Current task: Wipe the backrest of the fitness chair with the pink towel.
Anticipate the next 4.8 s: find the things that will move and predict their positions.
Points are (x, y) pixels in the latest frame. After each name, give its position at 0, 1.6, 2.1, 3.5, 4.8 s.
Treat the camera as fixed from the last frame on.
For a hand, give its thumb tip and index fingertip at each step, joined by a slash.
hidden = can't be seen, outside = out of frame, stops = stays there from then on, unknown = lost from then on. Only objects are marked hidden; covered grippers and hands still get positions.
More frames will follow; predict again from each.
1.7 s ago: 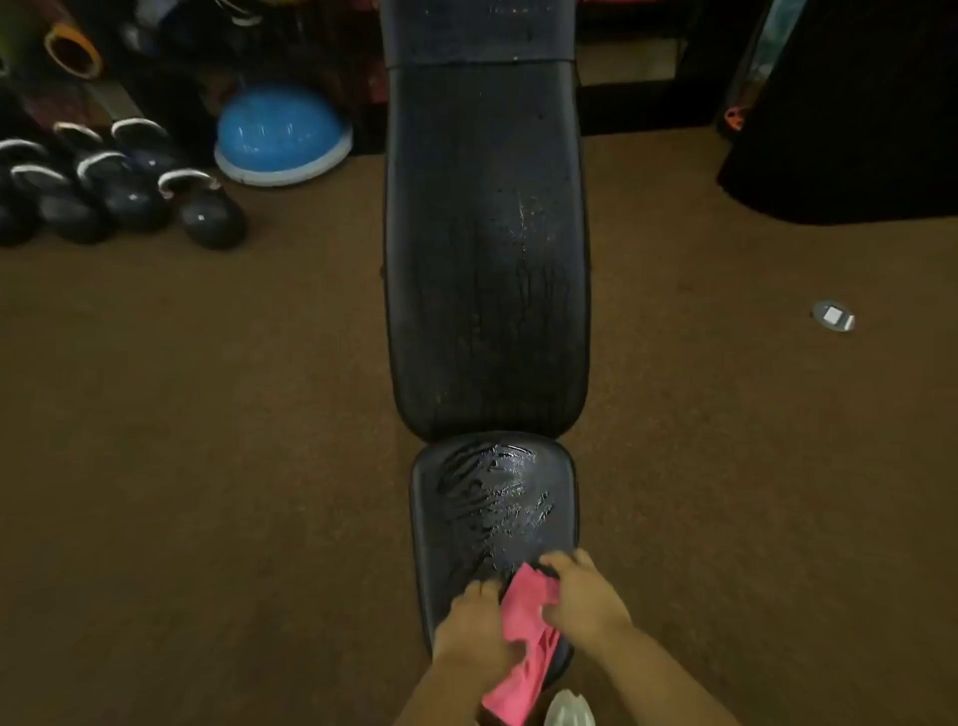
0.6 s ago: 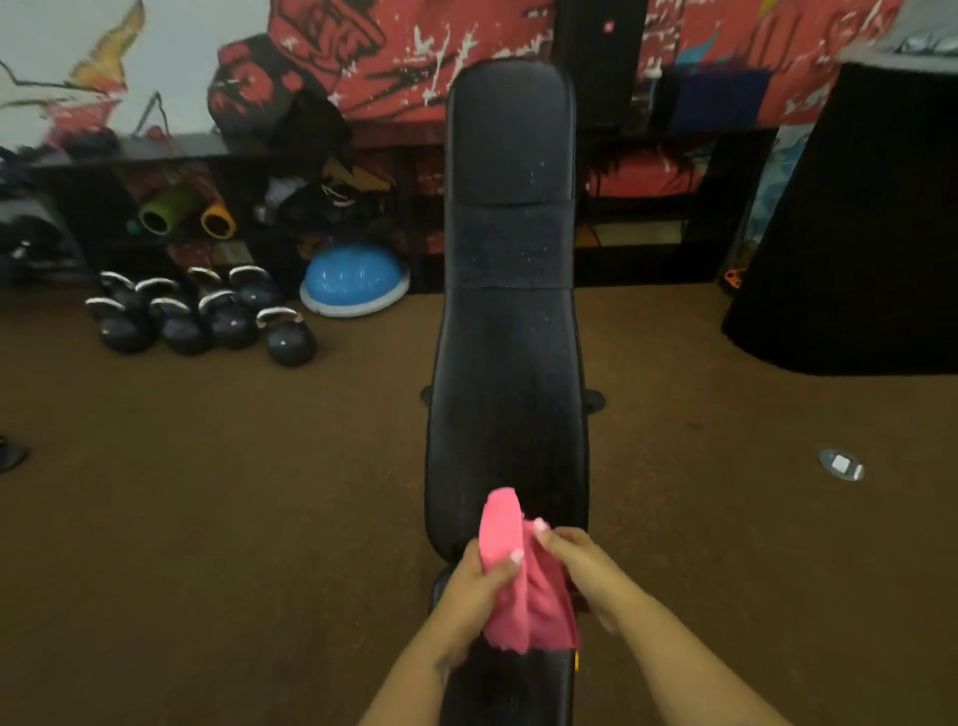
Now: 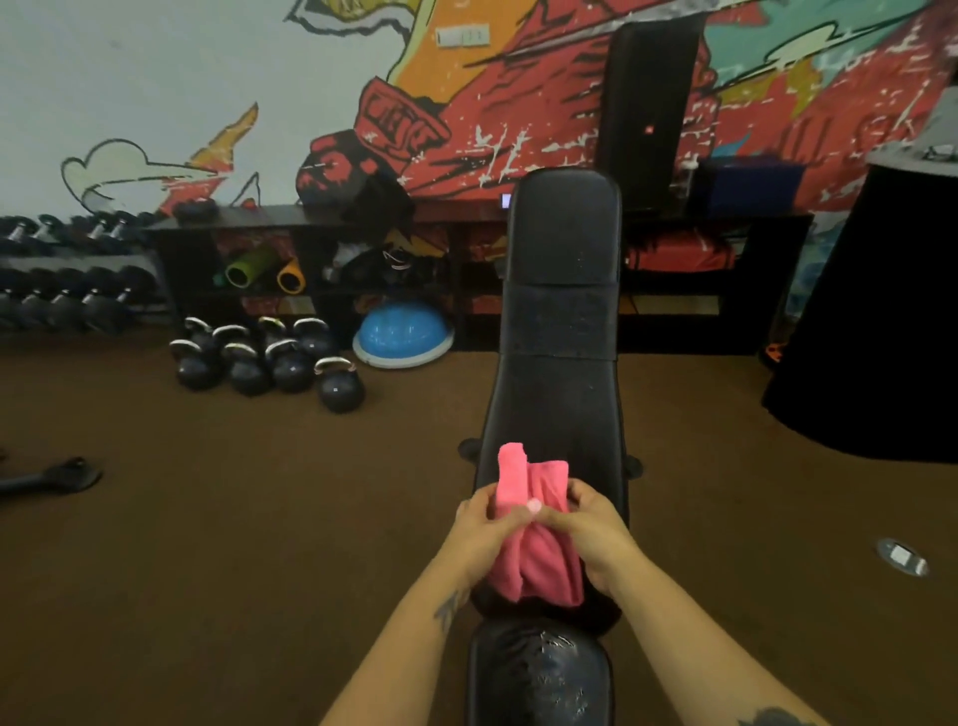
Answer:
pink towel: (534, 533) (389, 379) (470, 290) (605, 194) (581, 165)
left hand: (547, 509)/(520, 490) (388, 343)/(402, 361) (466, 255)/(475, 276) (524, 167)/(534, 176) (532, 173)/(546, 176)
right hand: (524, 509)/(535, 489) (392, 364)/(390, 344) (469, 261)/(479, 260) (604, 170)/(621, 180) (579, 167)/(586, 152)

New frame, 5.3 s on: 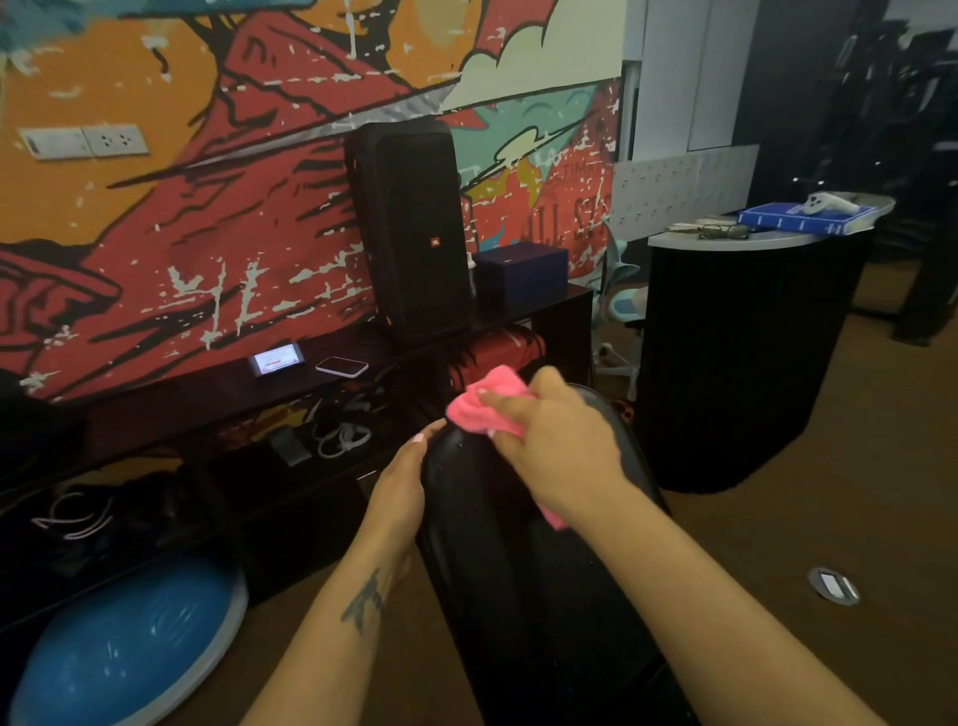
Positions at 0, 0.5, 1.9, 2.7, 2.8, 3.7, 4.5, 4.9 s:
pink towel: (488, 407) (464, 433) (457, 522) (471, 484) (486, 528) (488, 560) (534, 486) (561, 462)
left hand: (427, 433)/(459, 422) (426, 438)/(455, 436) (424, 446)/(450, 434) (425, 445)/(448, 427) (426, 443)/(449, 425) (418, 443)/(444, 432) (413, 439)/(440, 429) (414, 440)/(445, 440)
right hand: (491, 420)/(478, 375) (462, 457)/(440, 408) (475, 565)/(439, 521) (486, 533)/(461, 478) (509, 575)/(476, 526) (514, 604)/(477, 554) (549, 528)/(525, 478) (570, 494)/(550, 445)

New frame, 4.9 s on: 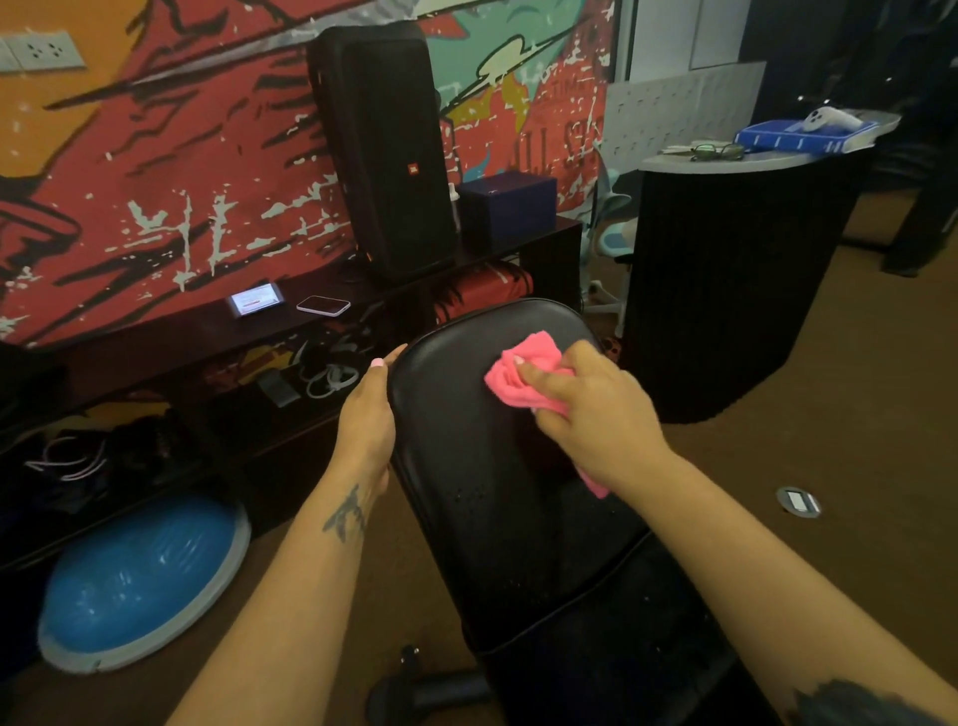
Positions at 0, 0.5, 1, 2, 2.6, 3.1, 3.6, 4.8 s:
pink towel: (530, 374) (541, 398) (572, 411) (623, 385) (595, 397) (611, 438) (618, 460) (534, 452)
left hand: (382, 357)/(416, 359) (380, 357)/(416, 358) (379, 357)/(415, 355) (384, 355)/(413, 363) (373, 368)/(410, 373) (371, 403)/(425, 413) (372, 403)/(410, 412) (373, 404)/(412, 409)
right hand: (538, 405)/(519, 359) (555, 438)/(533, 393) (587, 443)/(566, 405) (630, 399)/(618, 361) (605, 428)/(587, 387) (629, 469)/(606, 431) (633, 489)/(610, 451) (552, 492)/(525, 448)

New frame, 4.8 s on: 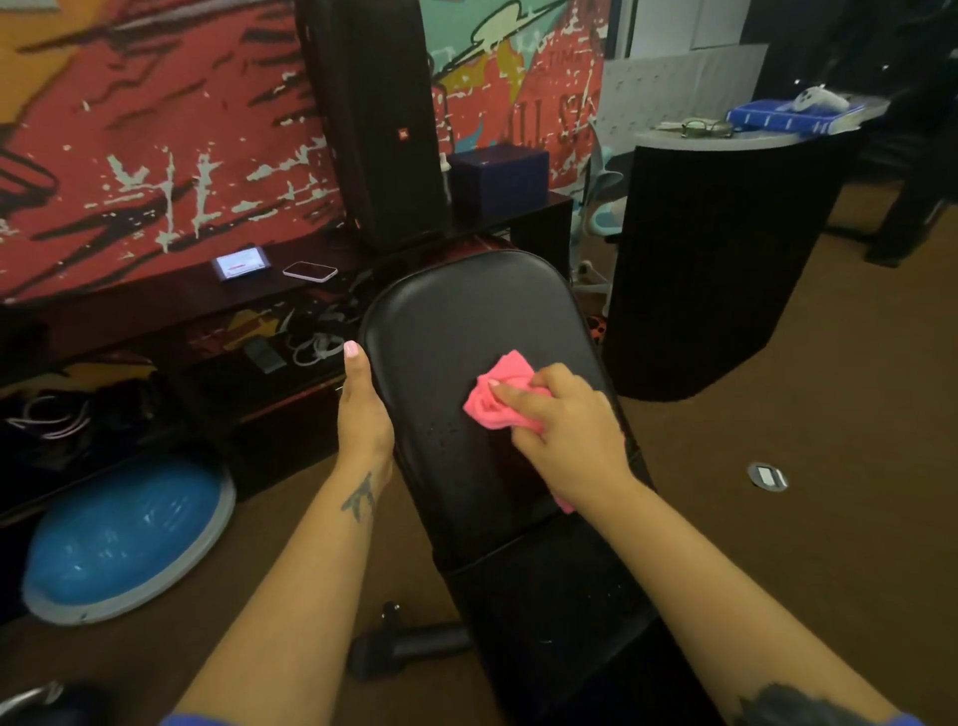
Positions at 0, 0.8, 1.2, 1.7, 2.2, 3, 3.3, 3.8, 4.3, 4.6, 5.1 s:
pink towel: (504, 392) (463, 402) (445, 398) (412, 417) (437, 460) (436, 484) (460, 468) (453, 501) (470, 538) (508, 478) (512, 484)
left hand: (351, 343)/(391, 354) (350, 337)/(389, 350) (348, 333)/(388, 354) (360, 334)/(404, 366) (355, 337)/(399, 356) (373, 369)/(407, 382) (366, 371)/(407, 384) (366, 369)/(399, 386) (366, 374)/(394, 389) (366, 373)/(395, 386) (366, 383)/(392, 386)
right hand: (520, 429)/(496, 389) (479, 437)/(457, 396) (462, 426)/(441, 393) (420, 448)/(395, 415) (455, 491)/(425, 462) (449, 515)/(419, 485) (475, 495)/(449, 469) (470, 536)/(441, 507) (490, 573)/(455, 543) (527, 512)/(499, 480) (534, 515)/(501, 482)

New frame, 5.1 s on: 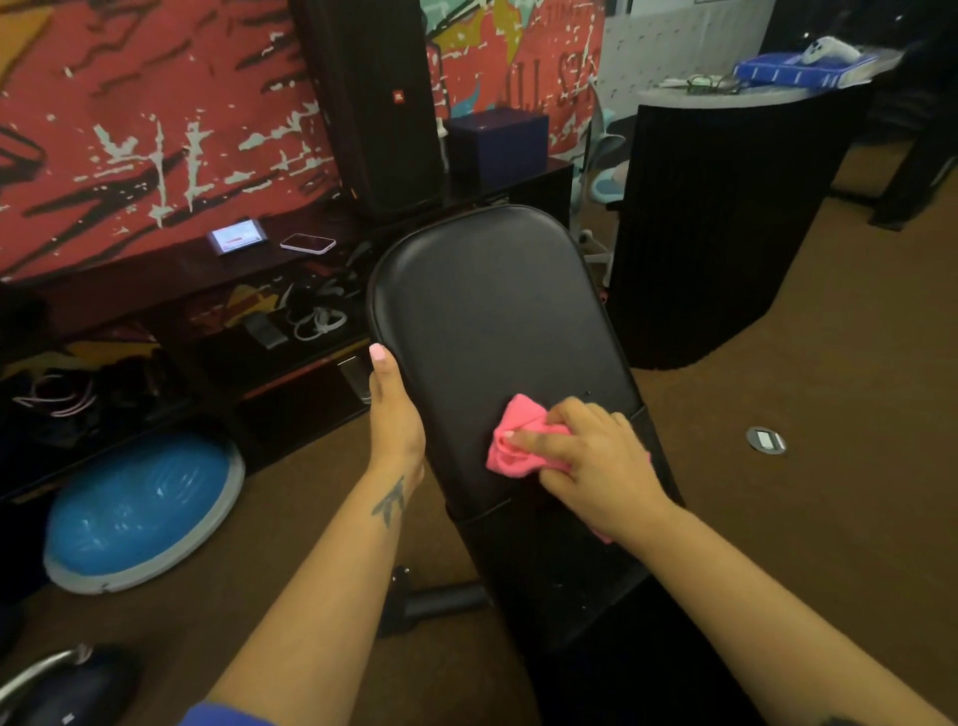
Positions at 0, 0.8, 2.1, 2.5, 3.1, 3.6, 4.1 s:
pink towel: (522, 437) (563, 405) (624, 390) (614, 368) (628, 354) (604, 322) (578, 372)
left hand: (376, 342)/(400, 347) (384, 363)/(393, 357) (376, 361)/(384, 368) (378, 366)/(389, 366) (380, 363)/(404, 359) stops
right hand: (544, 466)/(512, 436) (578, 436)/(555, 399) (633, 412)/(616, 377) (622, 386)/(608, 353) (635, 365)/(625, 335) (608, 336)/(600, 303) (590, 398)/(565, 364)

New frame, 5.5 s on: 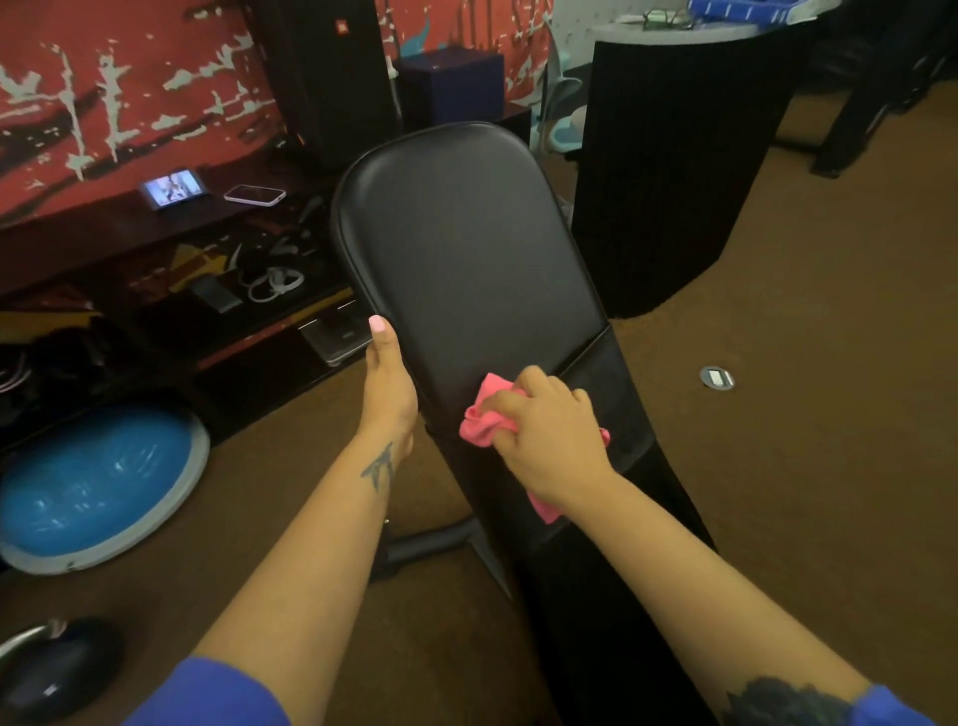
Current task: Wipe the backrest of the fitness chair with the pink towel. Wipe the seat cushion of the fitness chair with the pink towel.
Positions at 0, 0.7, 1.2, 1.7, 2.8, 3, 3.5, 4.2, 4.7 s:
pink towel: (491, 413) (513, 459) (548, 453) (523, 440) (549, 526) (533, 491) (551, 485) (604, 457) (588, 420)
left hand: (374, 307)/(391, 324) (405, 353)/(394, 352) (428, 374)/(403, 364) (434, 389)/(405, 372) (442, 402)/(412, 382) (440, 401)/(411, 383) (439, 399)/(415, 383) (483, 417)/(423, 383) (481, 418)/(422, 383)
right hand: (498, 418)/(484, 399) (524, 499)/(506, 455) (546, 467)/(548, 436) (520, 456)/(521, 424) (551, 553)/(549, 517) (533, 515)/(535, 478) (551, 511)/(551, 478) (601, 467)/(608, 446) (584, 428)/(589, 405)

